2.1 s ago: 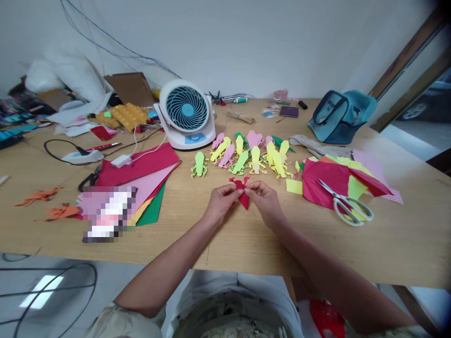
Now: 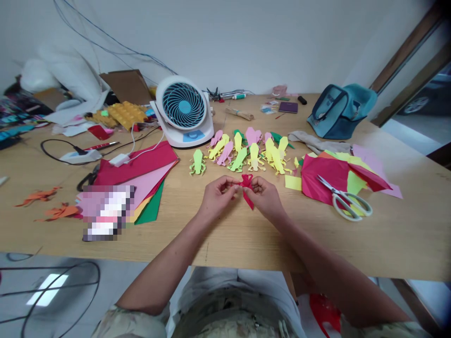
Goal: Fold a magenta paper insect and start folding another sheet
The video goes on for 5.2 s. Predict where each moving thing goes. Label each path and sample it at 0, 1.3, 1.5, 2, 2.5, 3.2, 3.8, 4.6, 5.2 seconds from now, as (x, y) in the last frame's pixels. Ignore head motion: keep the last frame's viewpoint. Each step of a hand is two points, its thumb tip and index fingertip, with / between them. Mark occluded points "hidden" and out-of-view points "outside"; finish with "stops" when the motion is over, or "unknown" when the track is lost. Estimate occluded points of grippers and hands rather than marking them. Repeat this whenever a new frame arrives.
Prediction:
magenta folded paper insect: (247, 192) (247, 191) (247, 190) (247, 191) (248, 189) (247, 190) (245, 189) (242, 185) (237, 186)

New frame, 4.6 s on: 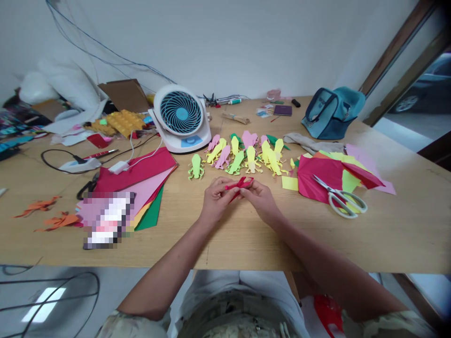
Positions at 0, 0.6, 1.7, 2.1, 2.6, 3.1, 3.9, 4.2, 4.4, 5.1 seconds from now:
magenta folded paper insect: (240, 187) (235, 189) (232, 188) (229, 189) (230, 189) (228, 191) (227, 197) (232, 196) (235, 196) (238, 193)
left hand: (239, 188)/(241, 184) (239, 187)/(239, 187) (239, 188)/(239, 188) stops
right hand: (238, 190)/(239, 188) (241, 186)/(245, 186) (241, 187)/(242, 186) (242, 187)/(240, 186) (241, 187)/(240, 187) (243, 189)/(242, 189) (247, 192)/(245, 194) (240, 192)/(238, 190) (236, 197)/(236, 199) (237, 194)/(240, 195)

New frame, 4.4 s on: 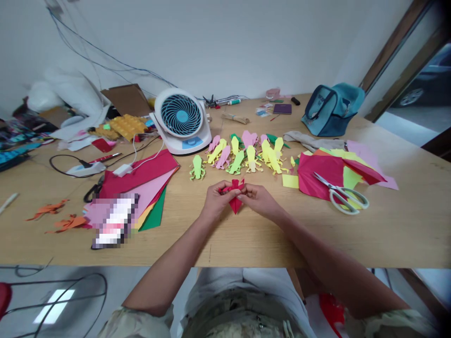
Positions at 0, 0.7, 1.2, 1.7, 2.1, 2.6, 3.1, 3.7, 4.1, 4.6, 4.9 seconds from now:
magenta folded paper insect: (235, 195) (238, 192) (240, 194) (239, 198) (237, 200) (236, 209) (238, 225) (239, 227) (242, 221) (240, 216) (239, 222)
left hand: (243, 190)/(237, 191) (238, 186)/(237, 190) (241, 187)/(233, 195) (242, 190)/(236, 195) (242, 192)/(235, 196) (243, 205)/(238, 208) (243, 220)/(248, 216) (243, 221)/(246, 218) (244, 223)/(244, 227) (241, 226)/(242, 222) (236, 234)/(239, 229)
right hand: (236, 196)/(237, 198) (238, 193)/(240, 194) (237, 193)/(241, 195) (236, 197)/(241, 199) (236, 195)/(240, 201) (244, 200)/(238, 200) (250, 220)/(252, 224) (249, 222)/(248, 223) (248, 221)/(246, 223) stops

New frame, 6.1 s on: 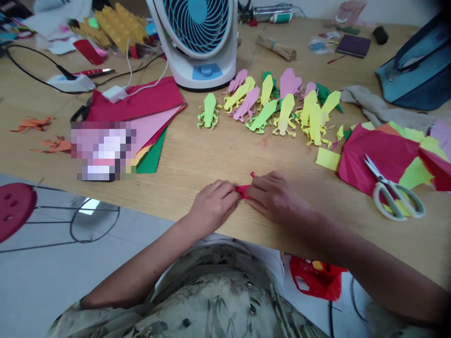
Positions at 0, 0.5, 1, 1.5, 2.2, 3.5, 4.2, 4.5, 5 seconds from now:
left hand: (240, 200)/(240, 199) (231, 197)/(232, 199) (231, 197)/(231, 199) (228, 197)/(225, 199) (226, 197)/(225, 199) (220, 214)/(234, 196) (234, 218)/(241, 197) (237, 222)/(243, 197) (231, 224)/(238, 199)
right hand: (247, 198)/(252, 201) (246, 198)/(248, 203) (244, 196)/(245, 200) (244, 195)/(246, 200) (245, 194)/(245, 197) (244, 193)/(244, 196) (250, 192)/(245, 197) (254, 194)/(248, 199) (255, 198)/(251, 206)

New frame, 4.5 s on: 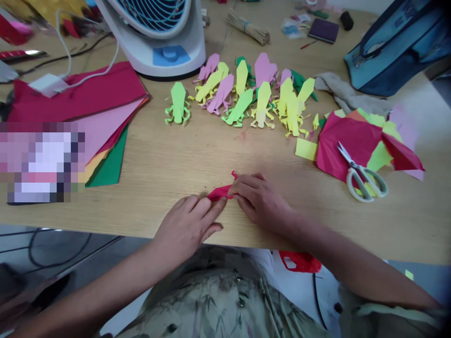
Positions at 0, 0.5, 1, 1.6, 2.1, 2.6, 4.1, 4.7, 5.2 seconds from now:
magenta folded paper insect: (221, 192) (222, 192) (224, 191) (227, 191) (226, 192) (226, 196) (227, 202) (226, 202) (223, 204)
left hand: (221, 226)/(225, 199) (215, 229)/(221, 202) (222, 236)/(219, 201) (217, 195)/(212, 193) (217, 193)/(216, 189) (219, 195)/(221, 188) (217, 193)/(219, 196) (216, 199)/(220, 201) (209, 203)/(220, 204)
right hand: (236, 195)/(231, 200) (237, 199)/(234, 207) (237, 210)/(225, 204) (238, 210)/(227, 206) (236, 208)/(231, 207) (232, 194)/(225, 193) (235, 198)/(231, 201) (233, 196)/(226, 198) (231, 197)/(225, 201)

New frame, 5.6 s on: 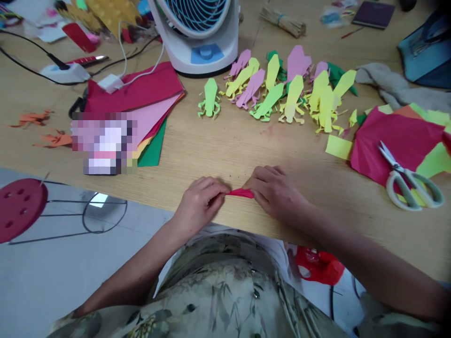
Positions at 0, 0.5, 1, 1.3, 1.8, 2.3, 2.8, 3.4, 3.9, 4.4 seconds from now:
left hand: (224, 193)/(231, 194) (224, 199)/(232, 196) (223, 204)/(231, 194) (223, 209)/(234, 192) (242, 229)/(239, 194) (248, 235)/(238, 193) (250, 234)/(238, 191) (251, 230)/(237, 192) (246, 221)/(237, 190) (240, 218)/(231, 188)
right hand: (253, 188)/(249, 195) (252, 192)/(249, 198) (254, 196)/(245, 195) (254, 199)/(247, 197) (253, 201)/(247, 199) (256, 208)/(242, 199) (251, 206)/(242, 198) (236, 218)/(238, 195) (237, 213)/(236, 195) (242, 213)/(236, 192)

